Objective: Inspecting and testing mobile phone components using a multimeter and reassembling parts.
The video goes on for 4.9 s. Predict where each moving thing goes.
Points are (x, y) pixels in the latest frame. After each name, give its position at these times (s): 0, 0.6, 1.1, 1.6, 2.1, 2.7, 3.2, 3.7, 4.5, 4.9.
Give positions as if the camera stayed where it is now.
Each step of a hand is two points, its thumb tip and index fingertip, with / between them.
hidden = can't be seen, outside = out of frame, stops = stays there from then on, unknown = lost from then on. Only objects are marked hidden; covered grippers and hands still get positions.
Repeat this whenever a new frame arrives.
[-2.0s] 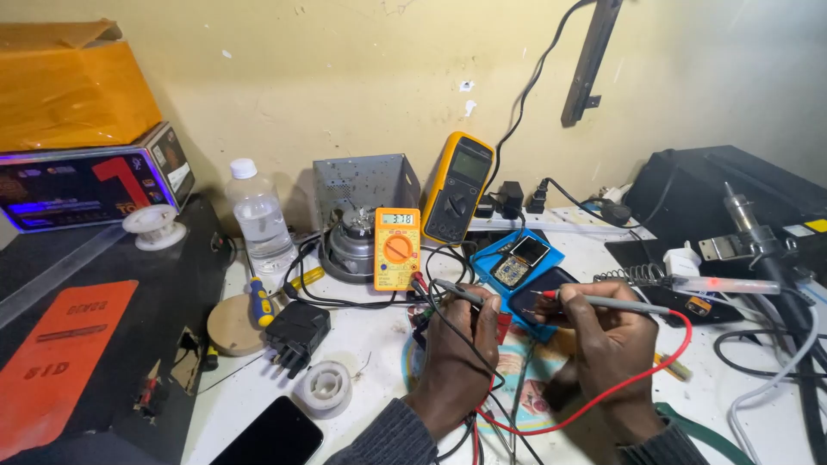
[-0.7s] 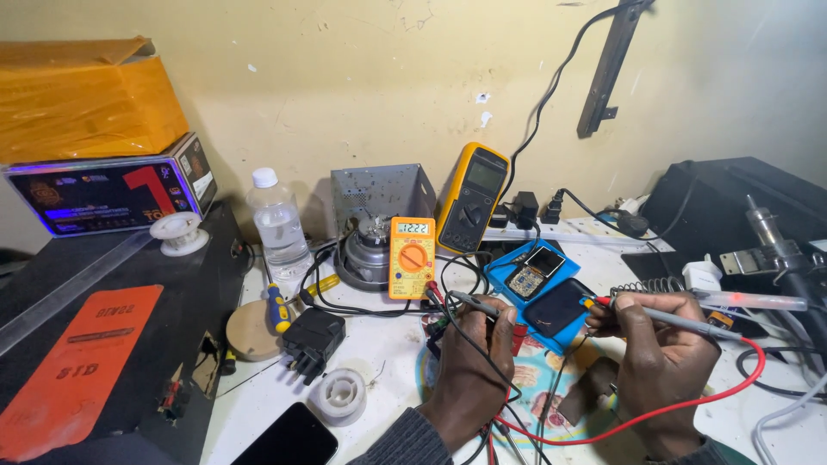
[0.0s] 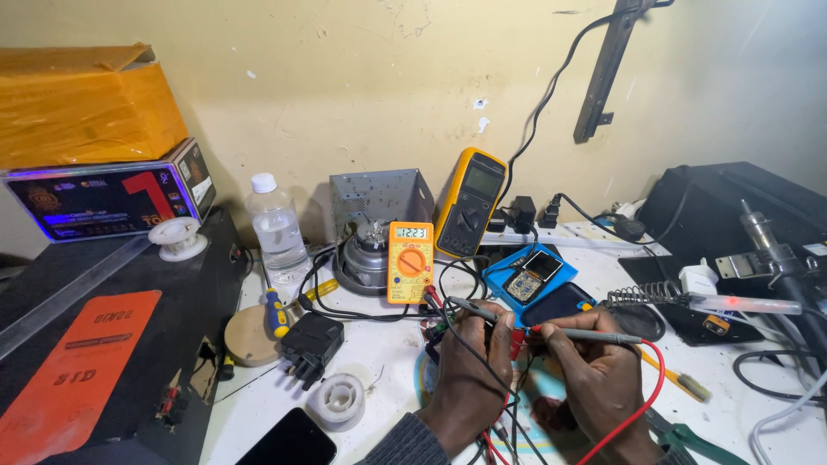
grey multimeter probe with red lead: (588, 336) (585, 343) (587, 344) (587, 342) (587, 341) (586, 342) (573, 380) (579, 439) stops
red phone battery: (516, 342) (516, 342) (516, 342) (516, 342) (516, 341) (516, 343) hidden hidden (619, 314) (628, 311)
disassembled keypad phone: (532, 276) (532, 276) (532, 276) (532, 276) (532, 276) (532, 276) (532, 276) (532, 276) (557, 262) (547, 264)
left hand: (506, 317)/(504, 318) (506, 317)/(504, 321) (507, 318)/(505, 321) (507, 317)/(504, 320) (506, 317)/(505, 320) (506, 317)/(503, 321) (499, 311)/(504, 325) (506, 320)/(514, 329) (551, 274)/(547, 265) (548, 278)/(531, 253)
right hand: (548, 326)/(549, 335) (546, 331)/(543, 338) (548, 331)/(545, 339) (547, 329)/(545, 337) (548, 331)/(544, 337) (549, 332)/(546, 338) (587, 393)/(535, 363) (526, 361)/(513, 340) (641, 294)/(630, 301) (650, 290)/(636, 297)

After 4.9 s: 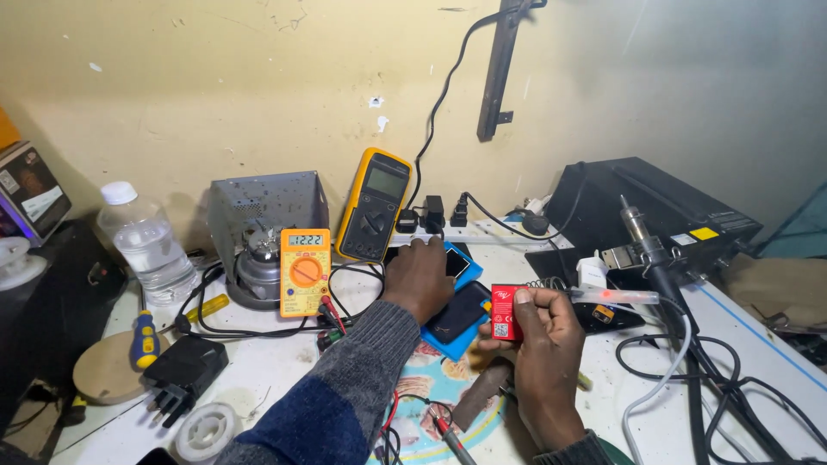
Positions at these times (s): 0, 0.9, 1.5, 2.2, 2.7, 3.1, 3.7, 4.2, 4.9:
red phone battery: (508, 313) (511, 300) (464, 323) (434, 331) (432, 330) (425, 327) (418, 325) hidden hidden
disassembled keypad phone: (452, 265) (450, 248) (409, 300) (424, 305) (430, 312) (428, 312) (419, 308) (419, 302) (437, 310)
left hand: (451, 280)/(435, 254) (457, 257)/(451, 246) (387, 286)/(426, 302) (407, 296)/(418, 302) (418, 303)/(436, 303) (417, 300)/(436, 303) (414, 298)/(438, 301) (409, 300)/(412, 287) (428, 335)/(427, 320)
right hand: (526, 291)/(517, 298) (514, 302)/(518, 300) (461, 332)/(462, 294) (436, 341)/(440, 310) (438, 336)/(451, 307) (433, 337)/(443, 300) (431, 338)/(436, 298) (415, 338)/(426, 306) (445, 338)/(451, 315)

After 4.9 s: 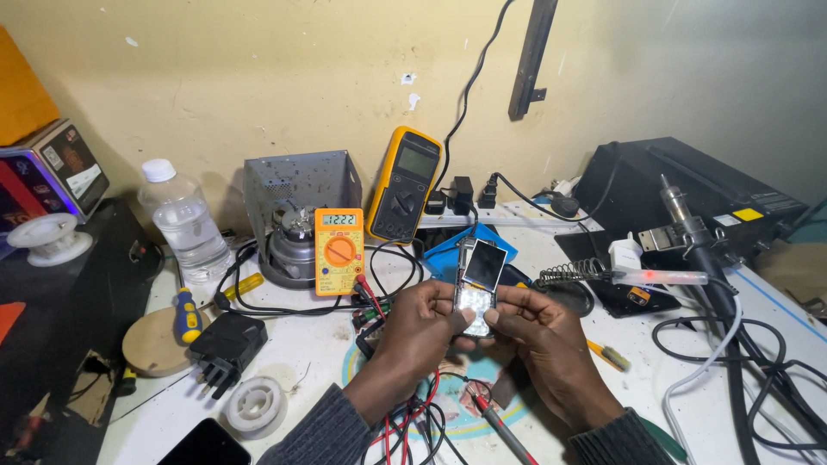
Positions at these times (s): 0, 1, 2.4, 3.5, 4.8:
disassembled keypad phone: (479, 288) (467, 292) (464, 297) (470, 299) (469, 301)
right hand: (489, 316)/(493, 294) (490, 306)/(491, 281) (482, 313)/(492, 277) (480, 318)/(494, 261) (478, 319)/(494, 260)

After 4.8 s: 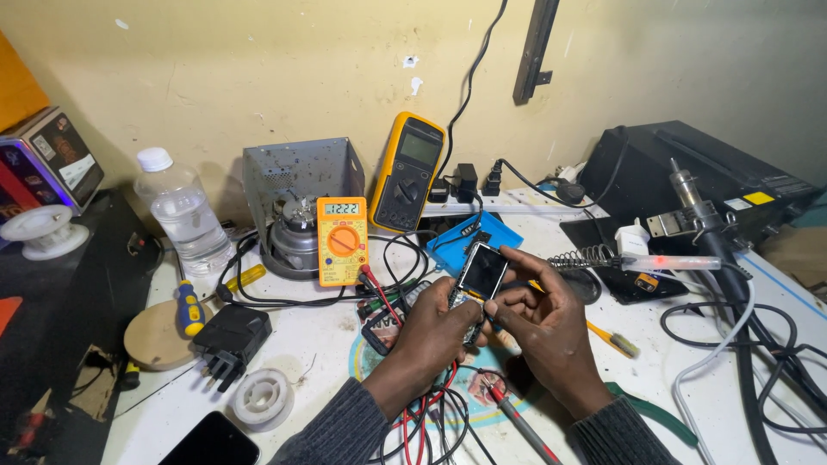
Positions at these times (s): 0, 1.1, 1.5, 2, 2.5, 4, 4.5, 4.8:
disassembled keypad phone: (477, 289) (481, 291) (479, 291) (452, 276) (445, 275) (454, 278) (464, 280) (470, 282)
left hand: (478, 304)/(491, 290) (484, 309)/(498, 297) (482, 308)/(498, 290) (455, 286)/(461, 274) (450, 283)/(456, 271) (457, 289)/(456, 266) (470, 299)/(444, 271) (476, 288)/(484, 284)
right hand: (487, 307)/(502, 247) (499, 306)/(507, 243) (497, 304)/(503, 244) (526, 286)/(534, 241) (541, 282)/(542, 253) (535, 286)/(533, 259) (527, 289)/(524, 263) (519, 289)/(515, 266)

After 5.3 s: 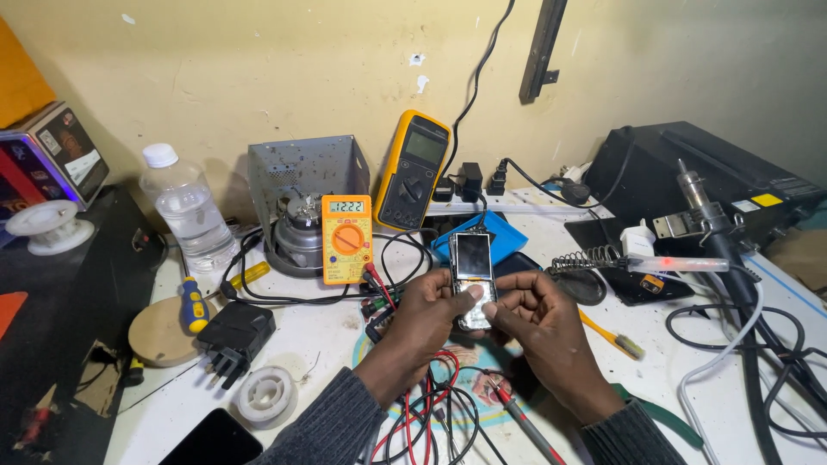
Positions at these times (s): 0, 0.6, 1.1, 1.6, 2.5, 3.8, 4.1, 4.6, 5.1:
disassembled keypad phone: (474, 280) (475, 280) (478, 278) (484, 283) (496, 293) (495, 300) stops
left hand: (482, 287)/(482, 288) (481, 278)/(480, 282) (483, 281)/(481, 264) (488, 287)/(486, 272) (500, 298)/(495, 298) (506, 305)/(483, 289) (506, 306)/(485, 292) (507, 306)/(484, 295) (507, 306)/(491, 291)
right hand: (487, 306)/(496, 289) (507, 302)/(510, 288) (513, 298)/(511, 287) (508, 305)/(502, 292) (515, 307)/(519, 307) (510, 309)/(526, 316) stops

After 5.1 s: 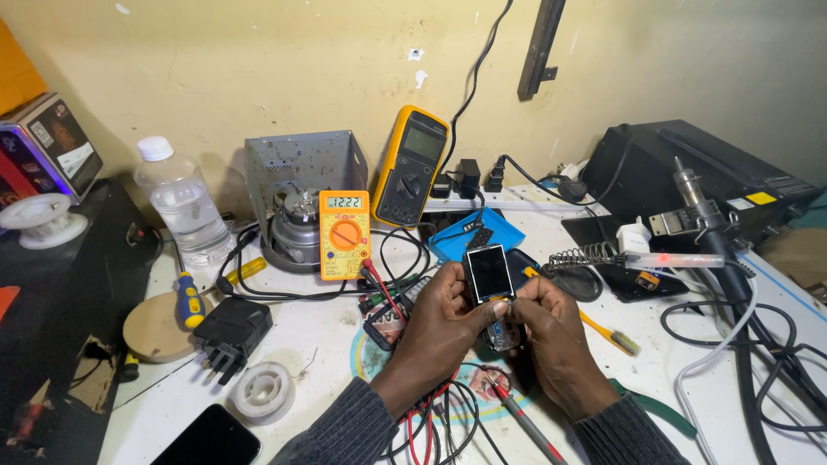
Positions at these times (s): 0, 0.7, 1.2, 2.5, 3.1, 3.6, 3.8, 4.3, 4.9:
disassembled keypad phone: (494, 294) (492, 296) (494, 295) (477, 292) (476, 292) (476, 293) (476, 294) (474, 287) (473, 287)
left hand: (505, 300)/(489, 285) (502, 302)/(475, 254) (499, 304)/(490, 236) (480, 296)/(469, 238) stops
right hand: (504, 302)/(520, 310) (502, 301)/(521, 309) (510, 303)/(524, 311) (504, 316)/(516, 311) (505, 312)/(514, 313) (505, 318)/(509, 314) (503, 316)/(509, 314) (493, 304)/(489, 293) (494, 311)/(502, 312)

